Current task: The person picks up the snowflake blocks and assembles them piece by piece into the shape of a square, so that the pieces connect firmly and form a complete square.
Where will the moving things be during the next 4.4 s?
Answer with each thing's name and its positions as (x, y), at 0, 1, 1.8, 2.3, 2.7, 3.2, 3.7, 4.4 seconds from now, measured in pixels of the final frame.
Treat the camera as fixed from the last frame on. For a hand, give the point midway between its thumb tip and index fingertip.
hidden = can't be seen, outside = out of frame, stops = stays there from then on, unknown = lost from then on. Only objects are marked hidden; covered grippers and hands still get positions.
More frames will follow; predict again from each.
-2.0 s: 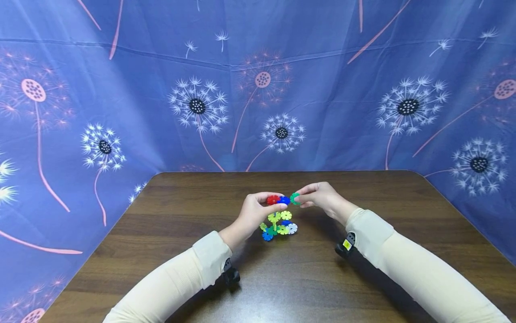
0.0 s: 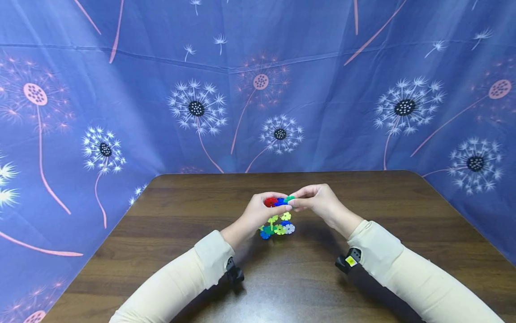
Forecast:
yellow snowflake block: (286, 216) (286, 216) (286, 216) (286, 216) (283, 216) (285, 215) (290, 207) (295, 202)
right hand: (295, 201) (295, 201) (289, 208) (288, 212) (289, 215) (288, 214) (294, 203) (302, 200)

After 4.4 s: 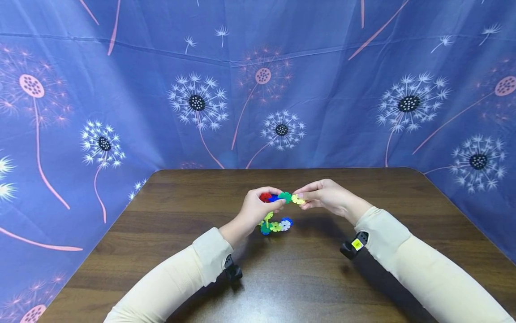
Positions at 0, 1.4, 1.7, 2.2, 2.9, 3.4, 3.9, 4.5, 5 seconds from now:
dark blue snowflake block: (288, 221) (288, 221) (288, 221) (288, 221) (288, 221) (288, 220) (292, 220) (302, 201) (300, 198)
right hand: (304, 197) (299, 202) (298, 201) (300, 196) (290, 218) (294, 222) (296, 219) (308, 200) (308, 197)

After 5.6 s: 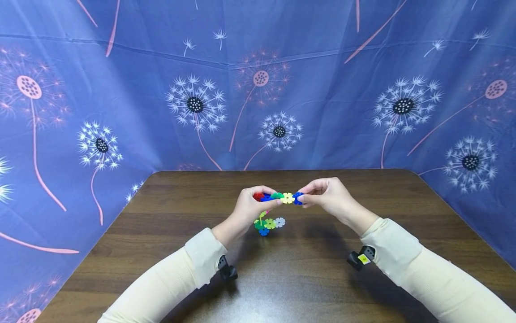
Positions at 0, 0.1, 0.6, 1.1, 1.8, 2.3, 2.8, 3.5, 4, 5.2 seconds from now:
multicolored snowflake block chain: (262, 216) (262, 216) (263, 216) (276, 223) (285, 230) (282, 223) (279, 225) stops
green snowflake block: (277, 196) (277, 196) (279, 194) (280, 200) (280, 207) hidden hidden hidden hidden hidden
yellow snowflake block: (288, 198) (288, 198) (290, 196) (292, 197) (284, 202) (270, 196) (265, 196) (266, 197) (266, 198) (262, 196)
dark blue snowflake block: (298, 198) (298, 198) (299, 195) (299, 192) (286, 194) (272, 187) (267, 187) (267, 188) (266, 189) (262, 187)
light blue snowflake block: hidden hidden hidden hidden hidden (279, 197) (279, 197) (279, 197) (277, 196) (288, 190)
left hand: (285, 199) (286, 200) (288, 197) (296, 199) (293, 203) (279, 197) (274, 198) (276, 198) (275, 200) (272, 197)
right hand: (303, 198) (303, 199) (305, 195) (302, 191) (290, 190) (301, 178) (293, 185) (283, 196) (283, 199) (293, 190)

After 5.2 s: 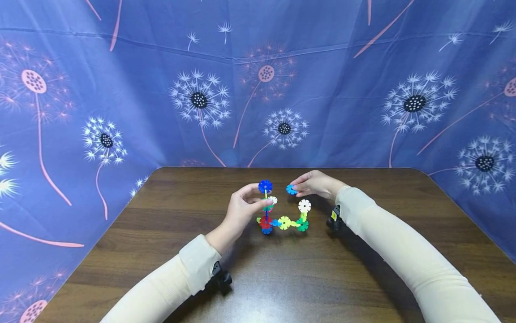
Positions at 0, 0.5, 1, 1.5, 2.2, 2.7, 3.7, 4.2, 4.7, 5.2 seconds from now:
yellow snowflake block: (266, 195) (267, 195) (270, 197) (272, 200) (273, 205) (272, 206) hidden hidden hidden hidden
dark blue snowflake block: (265, 187) (268, 187) (270, 188) (272, 192) (273, 195) (272, 194) (263, 198) stops
light blue snowflake block: (292, 189) (289, 187) (284, 190) (285, 192) (284, 199) (283, 199) (274, 198) stops
right hand: (298, 188) (292, 186) (287, 189) (287, 191) (285, 196) (284, 194) (288, 184) (287, 191) (279, 198) (277, 201)

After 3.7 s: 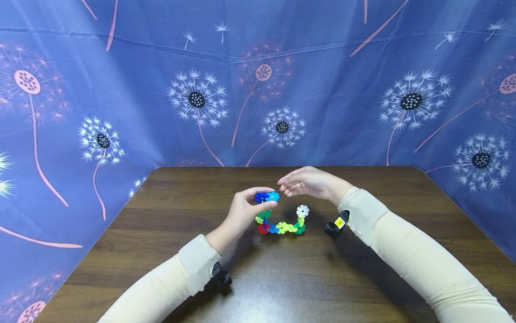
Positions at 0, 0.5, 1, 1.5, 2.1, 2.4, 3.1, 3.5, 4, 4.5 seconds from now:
right hand: (287, 183) (286, 190) (277, 197) (276, 200) (283, 194) (287, 185) (293, 195) (291, 196) stops

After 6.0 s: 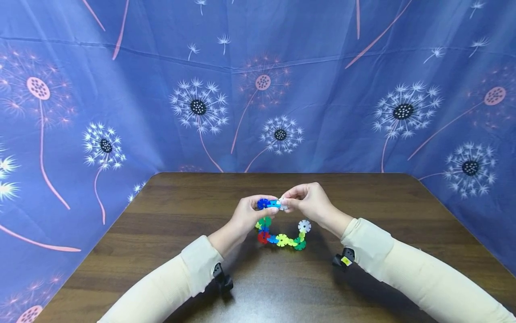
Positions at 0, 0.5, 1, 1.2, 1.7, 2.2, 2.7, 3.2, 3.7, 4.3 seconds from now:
multicolored snowflake block chain: (279, 240) (279, 238) (277, 238) (278, 237) (275, 237) (272, 238) (273, 239) (271, 233) stops
dark blue snowflake block: (264, 204) (261, 204) (259, 204) (258, 202) (257, 203) (254, 203) stops
light blue snowflake block: (274, 204) (272, 204) (268, 205) (268, 203) (267, 205) (263, 205) stops
white snowflake block: (283, 205) (282, 204) (279, 203) (279, 202) (278, 204) (275, 204) stops
pink snowflake block: hidden hidden hidden hidden hidden hidden (269, 216) (279, 205) (287, 199) (286, 204)
right hand: (286, 202) (288, 197) (287, 192) (281, 194) (270, 204) (271, 208) (272, 210) (282, 201) (288, 198) (287, 201)

